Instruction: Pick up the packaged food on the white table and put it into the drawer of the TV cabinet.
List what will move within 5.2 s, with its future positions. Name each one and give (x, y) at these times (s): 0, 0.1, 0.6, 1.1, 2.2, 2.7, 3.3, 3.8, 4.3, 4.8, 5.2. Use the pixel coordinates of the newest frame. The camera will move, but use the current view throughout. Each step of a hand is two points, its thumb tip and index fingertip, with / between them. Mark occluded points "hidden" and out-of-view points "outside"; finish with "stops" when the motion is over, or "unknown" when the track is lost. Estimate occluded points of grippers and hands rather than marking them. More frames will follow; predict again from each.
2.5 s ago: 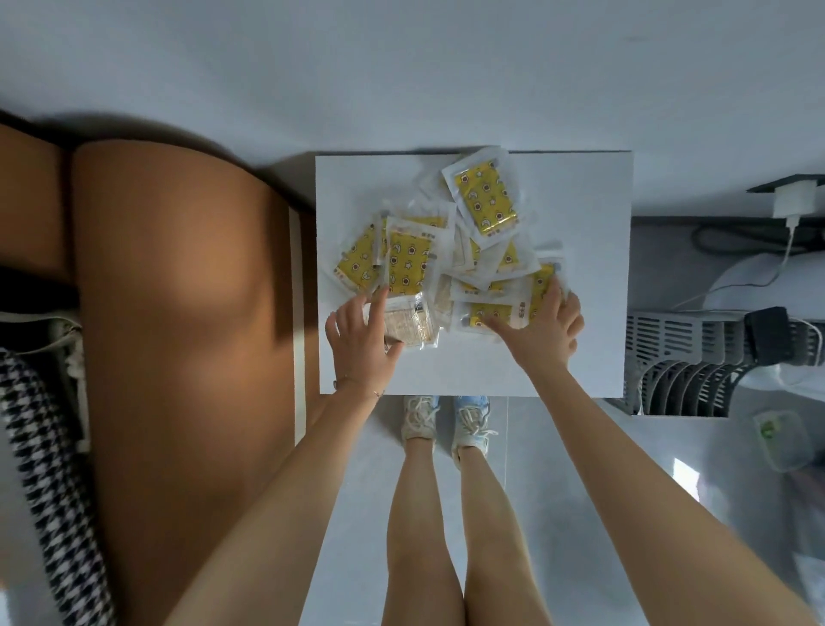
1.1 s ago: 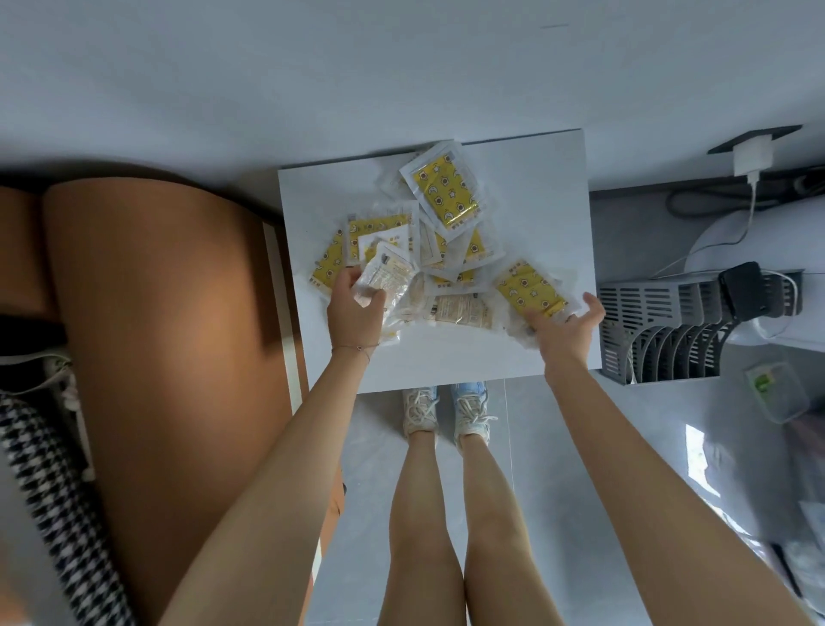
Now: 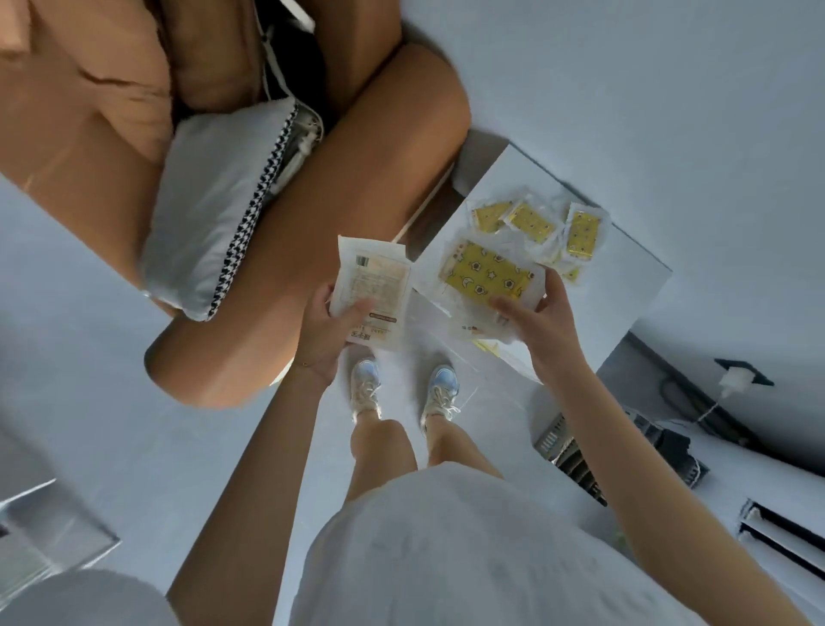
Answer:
bunch of white-backed snack packets: (371, 292) (332, 306) (91, 418) outside outside outside outside outside outside outside outside
bunch of yellow snack packets: (485, 280) (441, 280) (179, 351) outside outside outside outside outside outside outside hidden
left hand: (375, 303)/(358, 289) (334, 316)/(317, 304) (85, 423)/(80, 408) outside outside outside outside outside outside outside outside
right hand: (488, 302)/(513, 271) (449, 306)/(470, 268) (188, 373)/(202, 334) outside outside outside outside outside outside outside outside

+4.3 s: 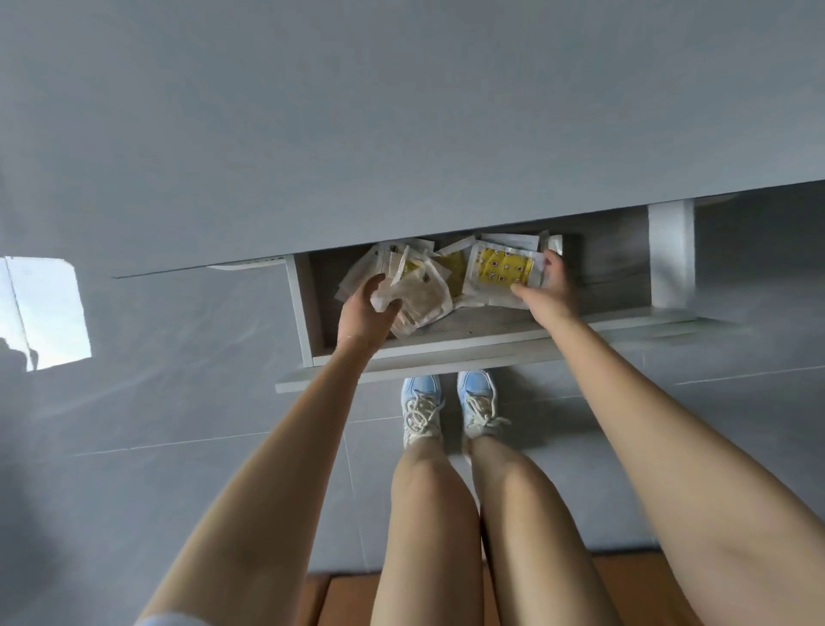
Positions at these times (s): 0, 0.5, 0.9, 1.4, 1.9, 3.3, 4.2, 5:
left hand: (402, 297)/(385, 276) (362, 409)/(314, 306) outside outside outside outside outside outside
right hand: (509, 285)/(538, 256) (450, 367)/(489, 260) (224, 601)/(233, 352) outside outside outside outside outside

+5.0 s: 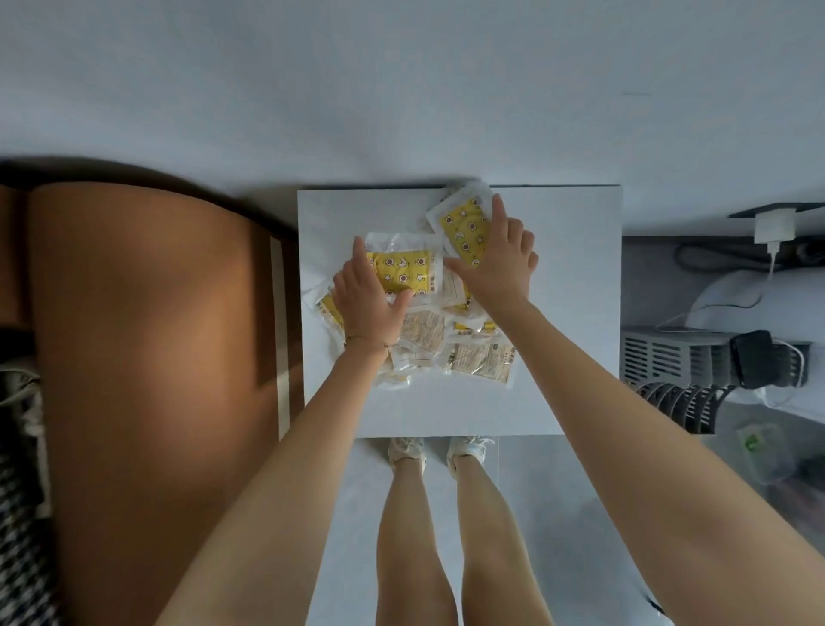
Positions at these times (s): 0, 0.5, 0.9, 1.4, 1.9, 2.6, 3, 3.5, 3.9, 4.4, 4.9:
bunch of yellow snack packets: (404, 268) (402, 272) (392, 306) (336, 479) outside outside outside outside outside outside outside
bunch of yellow snack packets: (465, 227) (507, 249) (527, 307) (492, 424) outside outside outside outside outside outside outside
left hand: (411, 285)/(358, 243) (395, 285)/(372, 260) (391, 318)/(380, 300) (338, 507)/(306, 456) outside outside outside outside outside outside outside
right hand: (445, 254)/(503, 195) (511, 256)/(527, 253) (531, 324)/(533, 304) (503, 464)/(503, 420) outside outside outside outside outside outside outside

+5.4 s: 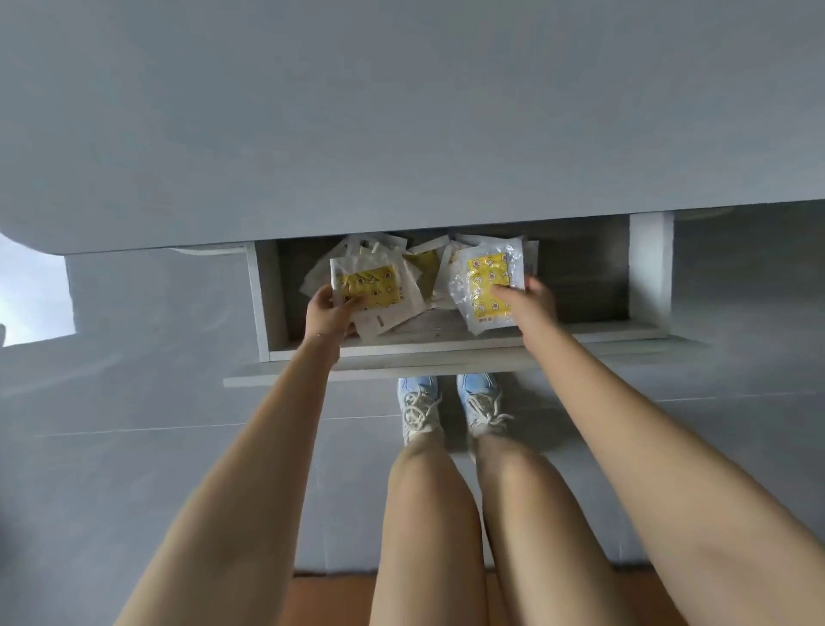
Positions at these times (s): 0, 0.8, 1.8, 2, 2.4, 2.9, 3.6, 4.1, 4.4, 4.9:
bunch of yellow snack packets: (489, 283) (458, 294) stops
left hand: (363, 298)/(352, 289) (350, 458)/(261, 344) outside outside outside outside outside outside outside outside
right hand: (488, 287)/(504, 281) (463, 440)/(487, 292) outside outside outside outside outside outside outside outside

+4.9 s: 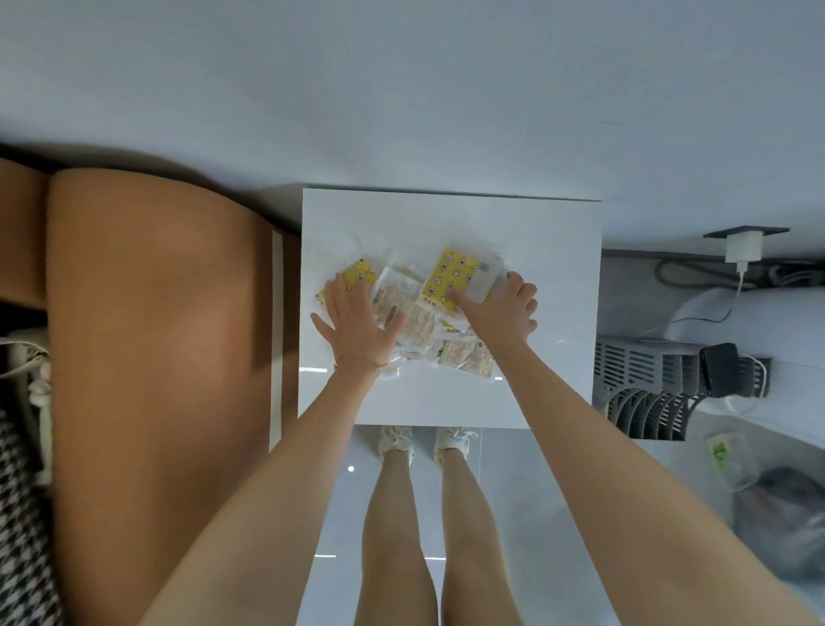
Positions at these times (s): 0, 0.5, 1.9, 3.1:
bunch of white-backed snack packets: (409, 314) (412, 320) (323, 448) outside
bunch of yellow snack packets: (456, 279) (479, 289) (464, 403) outside
left hand: (404, 311)/(367, 285) (391, 310)/(378, 306) (313, 485)/(272, 456) outside
right hand: (448, 289)/(508, 278) (495, 305)/(500, 308) (482, 468)/(494, 373) outside

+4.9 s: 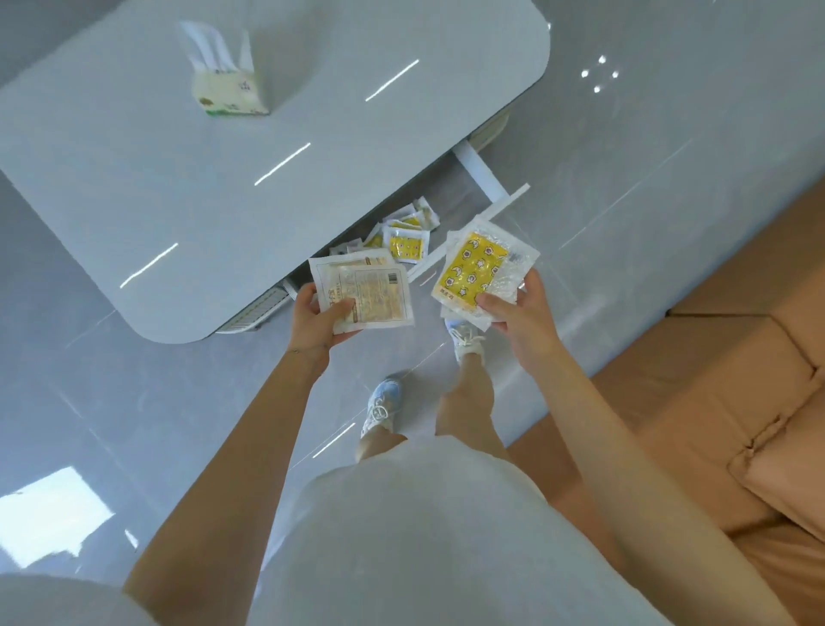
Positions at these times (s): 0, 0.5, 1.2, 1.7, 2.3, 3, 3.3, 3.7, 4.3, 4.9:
bunch of white-backed snack packets: (363, 292) (352, 284) (342, 290) (339, 287) (339, 287) hidden hidden hidden hidden hidden
bunch of yellow snack packets: (480, 271) (438, 216) (395, 240) (385, 227) hidden hidden hidden hidden hidden hidden
left hand: (352, 302)/(334, 287) (349, 279)/(337, 275) (339, 291)/(329, 288) (357, 268)/(324, 258) (293, 382)/(234, 395) outside outside outside outside outside
right hand: (475, 301)/(500, 263) (451, 224)/(447, 205) (403, 245)/(408, 229) (396, 241)/(390, 205) (308, 348)/(267, 306) outside outside outside outside outside

